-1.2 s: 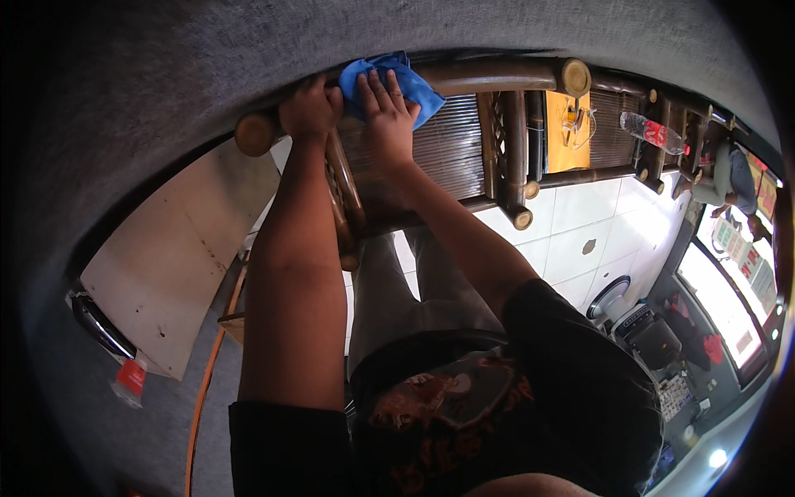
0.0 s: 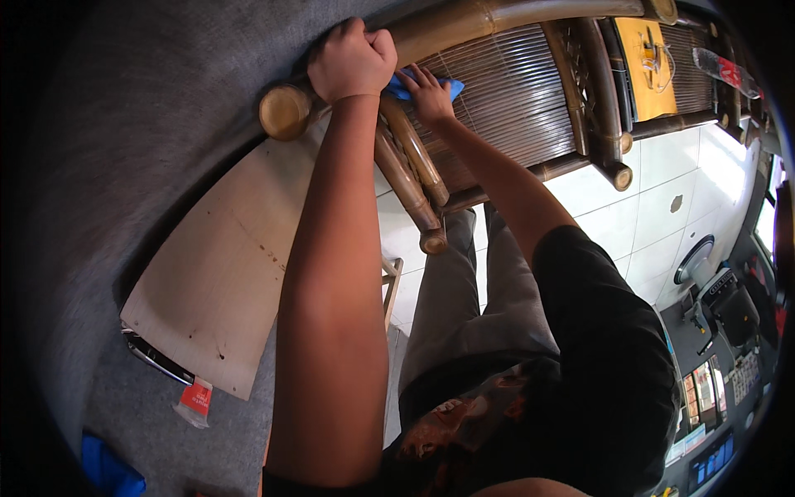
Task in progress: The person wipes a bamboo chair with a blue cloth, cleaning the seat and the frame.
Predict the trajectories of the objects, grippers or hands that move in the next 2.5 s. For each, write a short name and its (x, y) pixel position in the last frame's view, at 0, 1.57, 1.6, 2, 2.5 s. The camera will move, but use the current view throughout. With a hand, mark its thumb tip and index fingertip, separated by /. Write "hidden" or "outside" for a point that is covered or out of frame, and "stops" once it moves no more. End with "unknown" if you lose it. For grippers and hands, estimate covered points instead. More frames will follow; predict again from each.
blue cloth: (424, 87) outside outside outside (454, 28)
right hand: (419, 96)/(403, 71) (540, 10)/outside (533, 13)/outside (500, 6)/outside (402, 36)/(424, 13)

